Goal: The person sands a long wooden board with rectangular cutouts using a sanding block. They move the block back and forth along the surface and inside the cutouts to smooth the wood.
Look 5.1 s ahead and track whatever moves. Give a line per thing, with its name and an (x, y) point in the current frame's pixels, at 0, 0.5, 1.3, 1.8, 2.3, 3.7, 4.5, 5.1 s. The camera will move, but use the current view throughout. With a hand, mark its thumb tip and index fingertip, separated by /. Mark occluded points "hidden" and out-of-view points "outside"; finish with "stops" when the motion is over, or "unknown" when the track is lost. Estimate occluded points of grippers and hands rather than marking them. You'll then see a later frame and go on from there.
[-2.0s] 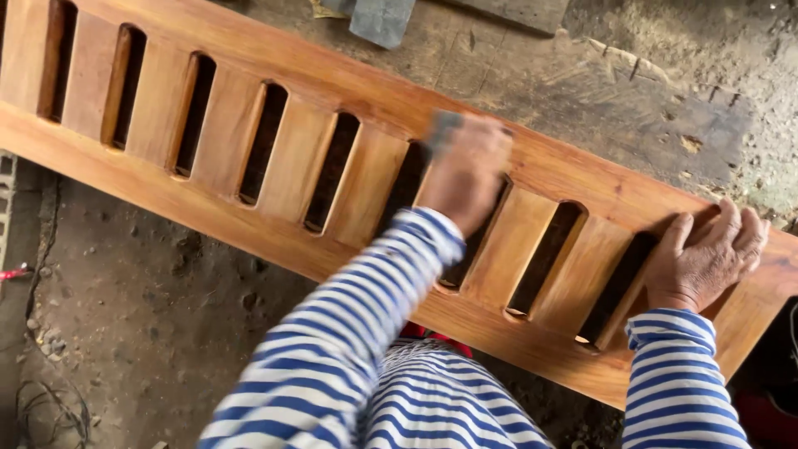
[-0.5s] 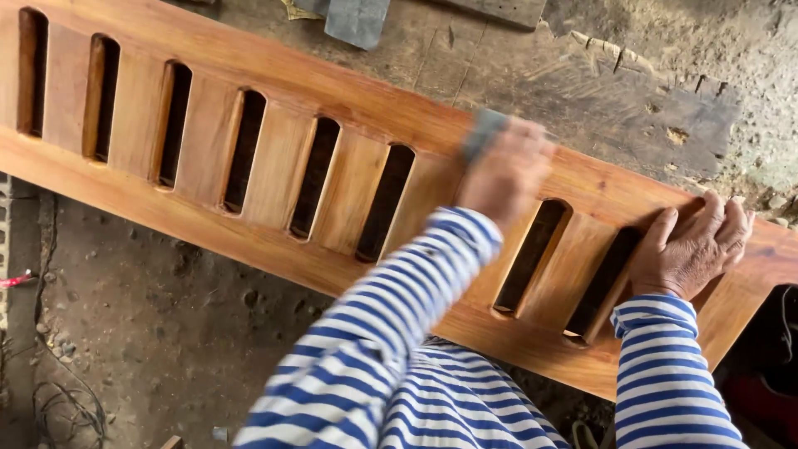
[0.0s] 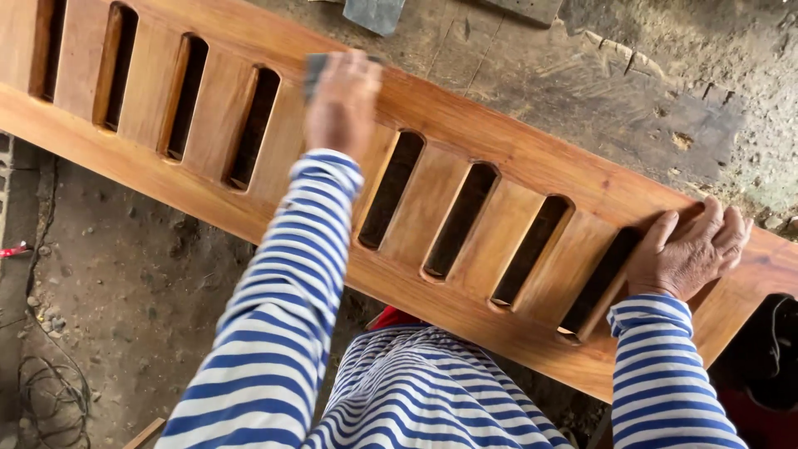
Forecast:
folded gray sandpaper piece: (330, 75) (461, 150) (405, 126) (538, 159) (363, 83) (190, 42) (190, 39) (290, 61)
left hand: (371, 85)/(380, 72) (481, 176)/(499, 159) (444, 141)/(451, 134) (567, 190)/(579, 174) (393, 107)/(403, 86) (230, 55)/(233, 33) (229, 53)/(232, 32) (332, 82)/(324, 48)
right hand: (670, 217)/(708, 199) (672, 218)/(710, 199) (673, 218)/(711, 201) (677, 213)/(713, 200) (683, 206)/(694, 213) (419, 173)/(456, 164) (463, 201)/(516, 195) (476, 200)/(517, 182)

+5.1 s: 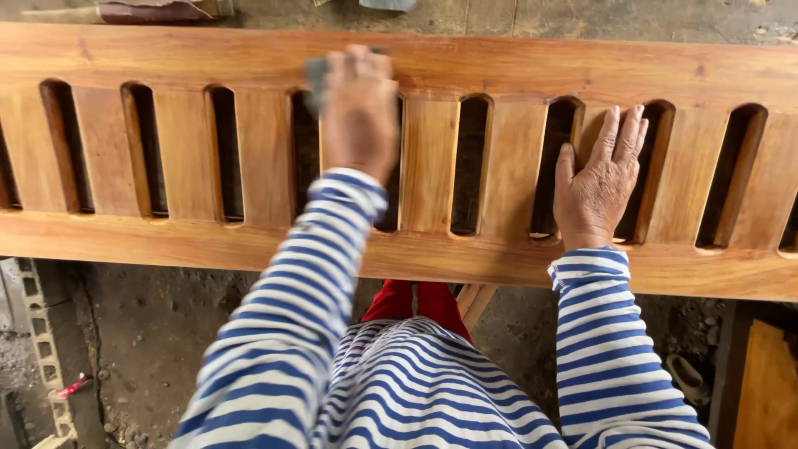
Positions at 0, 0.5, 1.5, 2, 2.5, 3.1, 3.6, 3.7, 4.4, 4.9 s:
folded gray sandpaper piece: (337, 77) (310, 59) (226, 86) (573, 76) (233, 81) (352, 82) (525, 69) (592, 63) (355, 57) (534, 50)
left hand: (384, 82)/(368, 49) (346, 74)/(363, 47) (273, 78)/(261, 58) (608, 116)/(620, 90) (285, 82)/(272, 59) (388, 95)/(394, 79) (567, 101)/(575, 75) (624, 99)/(640, 74) (378, 103)/(401, 78) (552, 108)/(567, 92)
right hand: (569, 147)/(615, 110) (574, 147)/(620, 111) (569, 153)/(620, 111) (581, 154)/(624, 112) (576, 150)/(617, 112) (588, 150)/(622, 113) (604, 151)/(635, 120) (617, 154)/(649, 125) (591, 146)/(638, 119) (575, 145)/(635, 119)

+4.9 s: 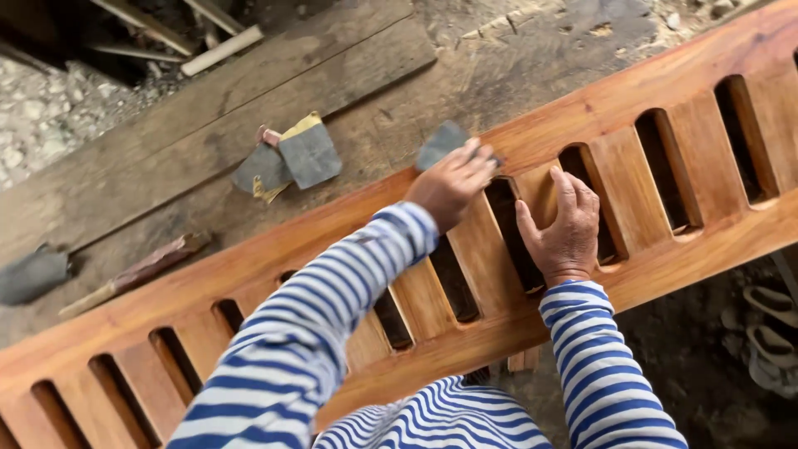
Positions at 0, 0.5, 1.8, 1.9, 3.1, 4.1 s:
folded gray sandpaper piece: (449, 148) (366, 188) (335, 201) (400, 177) (320, 235) (362, 202)
left hand: (488, 183)/(493, 166) (393, 226)/(410, 208) (366, 231)/(379, 214) (434, 207)/(442, 189) (334, 264)/(356, 243) (383, 230)/(400, 215)

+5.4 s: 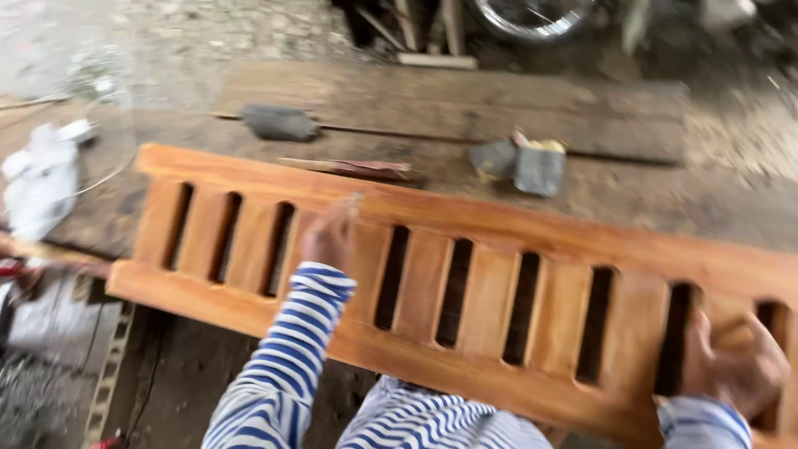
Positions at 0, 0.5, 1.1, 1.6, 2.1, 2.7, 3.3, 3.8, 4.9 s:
folded gray sandpaper piece: (349, 203) (510, 320) (505, 341) (712, 254) (487, 228) (637, 261) (527, 216) (382, 193) (557, 241)
left hand: (354, 212)/(356, 198) (515, 296)/(514, 295) (477, 316)/(483, 314) (356, 251)/(326, 237) (359, 251)/(330, 238) (357, 253)/(326, 239) (357, 256)/(337, 240) (362, 254)/(341, 241) (363, 256)/(344, 243)

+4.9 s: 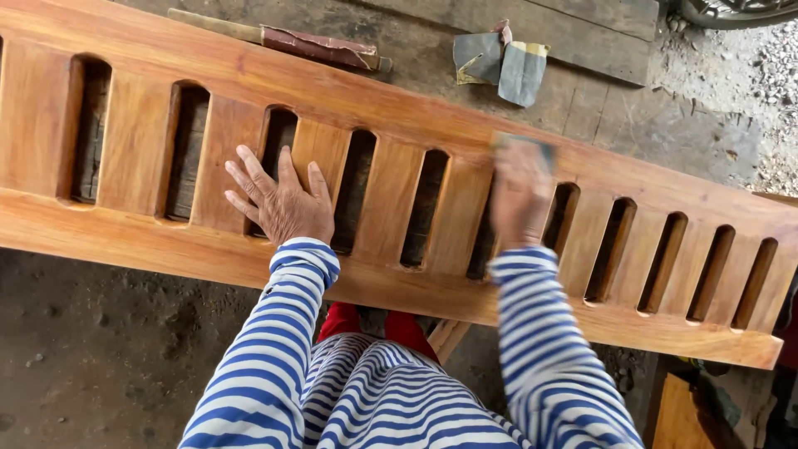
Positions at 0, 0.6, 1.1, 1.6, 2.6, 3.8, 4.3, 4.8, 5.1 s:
folded gray sandpaper piece: (526, 155) (471, 133) (634, 187) (496, 160) (508, 229) (420, 139) (508, 163) (495, 159) (582, 186)
left hand: (311, 165)/(282, 148) (313, 162)/(283, 149) (313, 165)/(283, 150) (317, 163)/(285, 146) (529, 235)/(497, 247) (440, 154)/(443, 139) (516, 193)/(527, 185) (501, 173)/(514, 165) (585, 209)/(593, 203)
right hand: (515, 165)/(521, 144) (445, 142)/(439, 131) (607, 183)/(609, 172) (463, 166)/(464, 158) (592, 266)/(590, 254) (584, 265)/(606, 252) stops

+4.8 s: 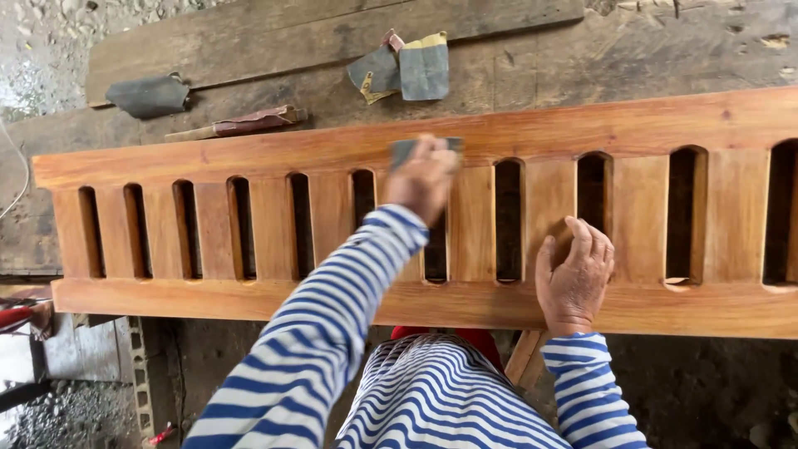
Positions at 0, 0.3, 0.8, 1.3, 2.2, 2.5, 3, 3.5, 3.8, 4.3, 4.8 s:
folded gray sandpaper piece: (424, 153) (550, 147) (278, 162) (582, 131) (573, 116) (656, 106) (306, 158) (334, 156) (476, 131) (385, 158) (520, 133)
left hand: (438, 164)/(446, 153) (564, 172)/(569, 162) (305, 166)/(301, 161) (607, 159)/(611, 139) (592, 140)/(604, 121) (668, 138)/(683, 115) (328, 173)/(331, 160) (344, 182)/(360, 165) (480, 165)/(500, 144) (390, 189)/(412, 167) (521, 168)/(540, 150)
right hand: (550, 240)/(569, 219) (551, 241)/(570, 220) (546, 243)/(564, 220) (545, 246)/(577, 218) (543, 248)/(575, 218) (551, 245)/(580, 224) (542, 237)/(575, 213) (541, 226)/(574, 216) (542, 223)/(577, 212) (551, 224)/(578, 213) (551, 225)/(577, 216)

